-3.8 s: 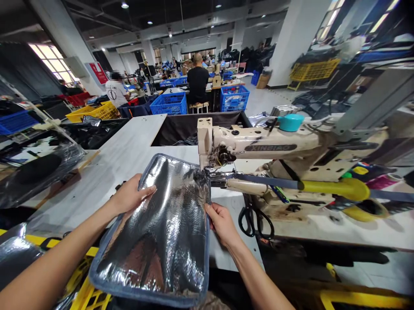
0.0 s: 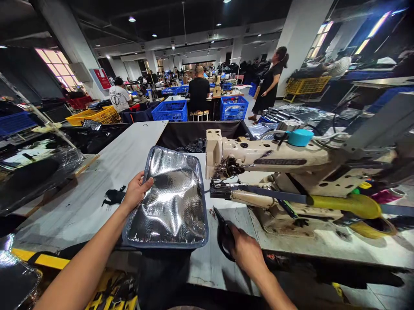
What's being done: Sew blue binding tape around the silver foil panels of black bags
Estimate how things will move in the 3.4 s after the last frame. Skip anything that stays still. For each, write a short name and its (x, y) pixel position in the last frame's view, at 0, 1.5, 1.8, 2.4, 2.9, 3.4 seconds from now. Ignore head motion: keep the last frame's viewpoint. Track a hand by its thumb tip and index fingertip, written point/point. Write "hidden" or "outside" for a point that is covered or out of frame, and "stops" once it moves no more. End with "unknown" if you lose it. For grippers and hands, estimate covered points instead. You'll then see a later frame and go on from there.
black bag with blue-edged silver foil panel: (169, 198) (182, 201) (185, 202) (184, 199) (181, 198) (180, 196)
black scissors: (224, 232) (244, 239) stops
left hand: (156, 178)/(153, 172) (171, 175)/(167, 170) (175, 179)/(170, 164) (224, 199)/(219, 201) (219, 193)/(217, 196) (216, 201)/(216, 203)
right hand: (230, 238)/(227, 222) (215, 198)/(215, 192) (216, 204)/(214, 197) (223, 200)/(220, 197) (225, 196)/(222, 194) (221, 202)/(217, 202)

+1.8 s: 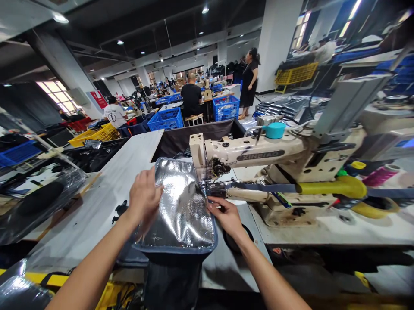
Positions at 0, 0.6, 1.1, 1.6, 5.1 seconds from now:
black bag with blue-edged silver foil panel: (179, 207) (177, 204) (176, 204) (174, 202) (145, 208)
left hand: (166, 186)/(161, 173) (215, 199)/(212, 202) (211, 194)/(210, 197) (209, 202)/(210, 204) (127, 210)/(116, 205)
right hand: (208, 204)/(208, 198) (215, 200)/(214, 198) (216, 196)/(216, 194) (215, 203)/(212, 203) unknown

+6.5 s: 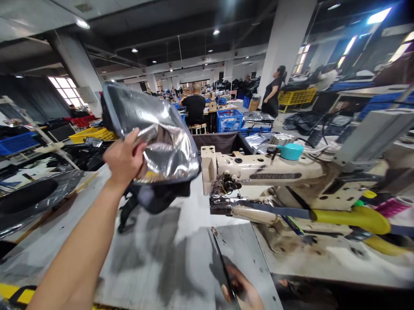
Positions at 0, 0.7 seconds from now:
left hand: (145, 152)/(136, 139) (207, 209)/(206, 204)

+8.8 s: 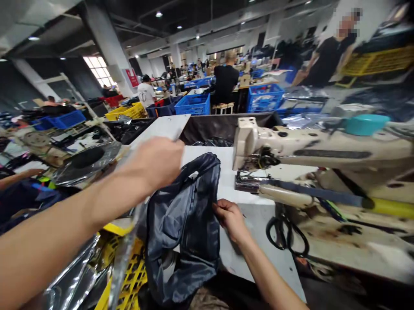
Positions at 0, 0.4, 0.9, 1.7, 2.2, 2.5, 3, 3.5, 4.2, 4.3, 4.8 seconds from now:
black bag with straps and gray lining: (184, 226) (221, 233) (215, 235) (201, 220) (227, 233) (236, 237) (236, 240) (230, 164) stops
silver foil panel: (129, 237) (182, 235) (185, 242) (149, 226) (174, 227) (186, 228) (188, 228) (190, 227) (188, 224) stops
left hand: (172, 162)/(174, 152) (233, 179)/(221, 177) (215, 205)/(212, 207) (152, 172)/(153, 176) unknown
right hand: (212, 205)/(218, 213) (229, 214)/(235, 224) (227, 209)/(230, 215) (228, 213)/(231, 222) (224, 218)/(229, 226) (231, 225)/(234, 228) (230, 219)/(232, 227) (235, 218)/(229, 224) (228, 216)/(227, 227) stops

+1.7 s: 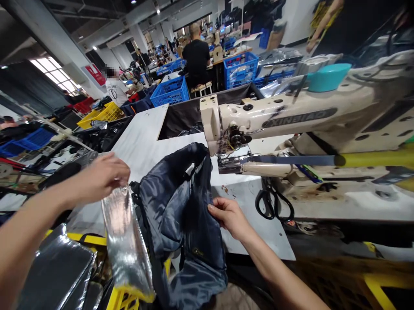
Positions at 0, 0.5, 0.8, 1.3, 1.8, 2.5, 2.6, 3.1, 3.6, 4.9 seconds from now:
black bag with straps and gray lining: (182, 220) (210, 226) (219, 228) (220, 230) (204, 153) (205, 153) (205, 152) (203, 151) stops
silver foil panel: (127, 241) (158, 232) (176, 227) (178, 225) (180, 223) (179, 220) (179, 219) (181, 217) (179, 219) (180, 222)
right hand: (207, 206)/(214, 213) (204, 212)/(212, 218) (214, 216)/(218, 218) (212, 211)/(217, 216) (217, 208)/(214, 214) (211, 207)/(212, 217) (212, 207)/(213, 218) (212, 207)/(212, 216) (210, 207)/(210, 216) (214, 208)/(212, 216)

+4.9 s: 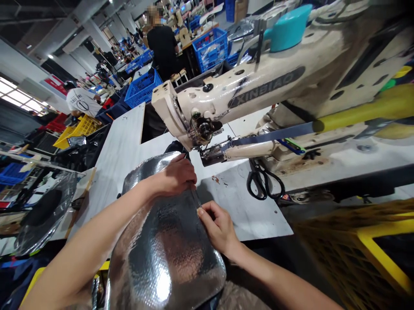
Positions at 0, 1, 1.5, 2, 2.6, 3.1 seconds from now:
black bag with straps and gray lining: (176, 148) (208, 259) (208, 241) (190, 225) (181, 244) (181, 241)
silver foil panel: (166, 234) (175, 213) (174, 201) (165, 178) stops
left hand: (195, 183)/(193, 186) (191, 153)/(189, 153) (192, 143)/(191, 144) (177, 148)/(177, 145) (228, 309)/outside (223, 297)/(223, 274)
right hand: (200, 209)/(201, 217) (202, 178)/(205, 184) (202, 169)/(205, 175) (206, 200)/(210, 188) (222, 266)/(224, 259) (220, 243)/(224, 216)

